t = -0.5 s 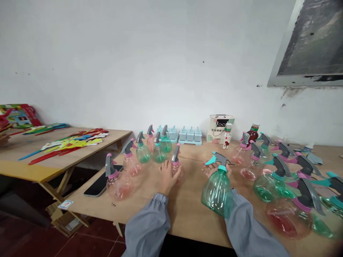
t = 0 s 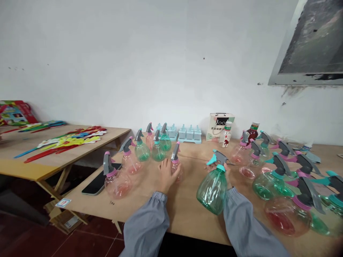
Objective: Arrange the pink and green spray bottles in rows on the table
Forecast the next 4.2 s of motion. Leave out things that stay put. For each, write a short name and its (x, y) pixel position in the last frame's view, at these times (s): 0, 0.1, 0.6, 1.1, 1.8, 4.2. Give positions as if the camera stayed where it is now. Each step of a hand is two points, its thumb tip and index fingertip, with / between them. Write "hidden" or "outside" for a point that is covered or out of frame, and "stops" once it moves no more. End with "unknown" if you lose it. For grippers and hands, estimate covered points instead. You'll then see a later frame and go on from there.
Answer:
green spray bottle: (213, 186) (216, 188) (211, 178) (209, 161) (222, 149) (222, 147)
pink spray bottle: (176, 166) (176, 166) (175, 166) (176, 167) (179, 167) (218, 180)
green spray bottle: (158, 148) (158, 148) (158, 148) (158, 148) (158, 148) (178, 164)
right hand: (224, 162)/(211, 162) (224, 161)/(212, 162) (218, 160)/(216, 157) (206, 159)/(218, 153) (222, 153)/(230, 150) (225, 155)/(219, 156)

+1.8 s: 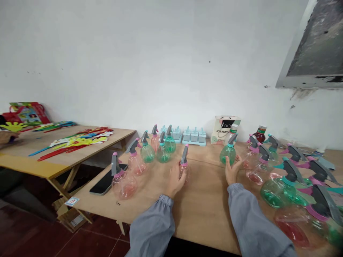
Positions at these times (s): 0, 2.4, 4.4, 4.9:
pink spray bottle: (184, 170) (225, 185) (241, 168) (241, 168)
green spray bottle: (163, 151) (182, 166) (208, 185) (213, 189)
green spray bottle: (170, 142) (170, 142) (172, 144) (176, 164)
left hand: (184, 170)/(184, 163) (187, 172)/(178, 161) (176, 149)/(177, 143) (176, 172)/(181, 164)
right hand: (227, 157)/(236, 154) (231, 159)/(225, 160) (207, 170)/(204, 164) unknown

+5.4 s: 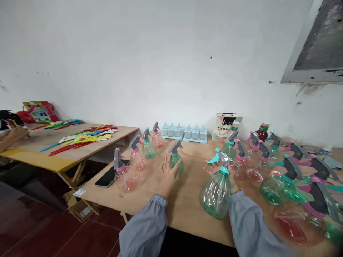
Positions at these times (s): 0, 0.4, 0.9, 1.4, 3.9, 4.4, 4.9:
green spray bottle: (217, 191) (214, 191) (244, 192) (248, 183) stops
green spray bottle: (175, 160) (175, 160) (175, 161) (187, 166) (199, 202) (255, 215) (254, 208)
pink spray bottle: (125, 176) (125, 176) (125, 176) (125, 176) (176, 159) (180, 162) (184, 166)
left hand: (175, 169)/(180, 160) (175, 168)/(181, 159) (177, 168)/(182, 159) (188, 175)/(194, 167) (182, 165)/(176, 156) unknown
right hand: (225, 159)/(211, 157) (225, 162)/(210, 159) (245, 178)/(249, 167) (230, 192)/(236, 184) (209, 193)/(214, 180) (257, 205)/(274, 190) (232, 230)/(231, 220)

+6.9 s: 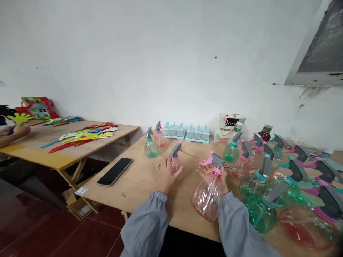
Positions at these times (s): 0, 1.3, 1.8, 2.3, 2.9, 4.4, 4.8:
pink spray bottle: (209, 193) hidden (209, 173) (212, 158) (212, 154) (208, 160) (209, 185)
pink spray bottle: (174, 162) (180, 168) (184, 176) (186, 189) (188, 193) (139, 161) (139, 161)
green spray bottle: (151, 146) (151, 146) (151, 146) (151, 146) (151, 146) (150, 143) (169, 163)
left hand: (181, 166)/(173, 159) (184, 161)/(181, 147) (183, 157)/(181, 155) (184, 163)/(183, 163) (186, 166)/(185, 166) (153, 138)/(143, 134) (170, 152)/(168, 151)

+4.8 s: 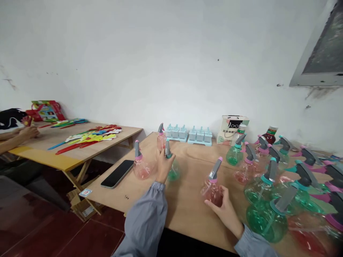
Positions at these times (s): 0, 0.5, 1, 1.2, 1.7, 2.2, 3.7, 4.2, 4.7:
pink spray bottle: (212, 188) (233, 228) (233, 226) (232, 226) (233, 226) (232, 226) (176, 163) (119, 192) (128, 197)
green spray bottle: (171, 166) (180, 178) (188, 189) (188, 188) (184, 183) (160, 153) (156, 150) stops
left hand: (172, 154)/(170, 153) (184, 163)/(181, 159) (187, 166)/(186, 168) (186, 165)/(185, 168) (182, 162)/(182, 166) (163, 142)/(159, 141) (182, 151)/(181, 149) (124, 170)/(118, 172) (134, 170)/(132, 179)
right hand: (207, 199)/(217, 187) (232, 247)/(237, 219) (231, 246)/(236, 218) stops

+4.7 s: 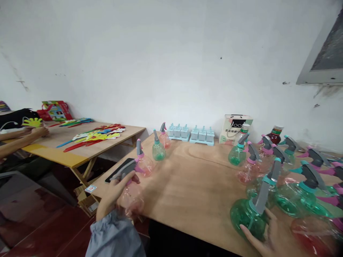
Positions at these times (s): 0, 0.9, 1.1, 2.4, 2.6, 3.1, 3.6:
green spray bottle: hidden (216, 212) (206, 214) (178, 206) (149, 196) (127, 177) (128, 175)
pink spray bottle: (131, 193) (191, 169) stops
left hand: (137, 168)/(135, 176) (230, 231)/(216, 178) (207, 190)/(206, 178) (181, 168)/(181, 176) (162, 171)/(161, 167) (133, 161)/(126, 158) (177, 176)/(164, 159)

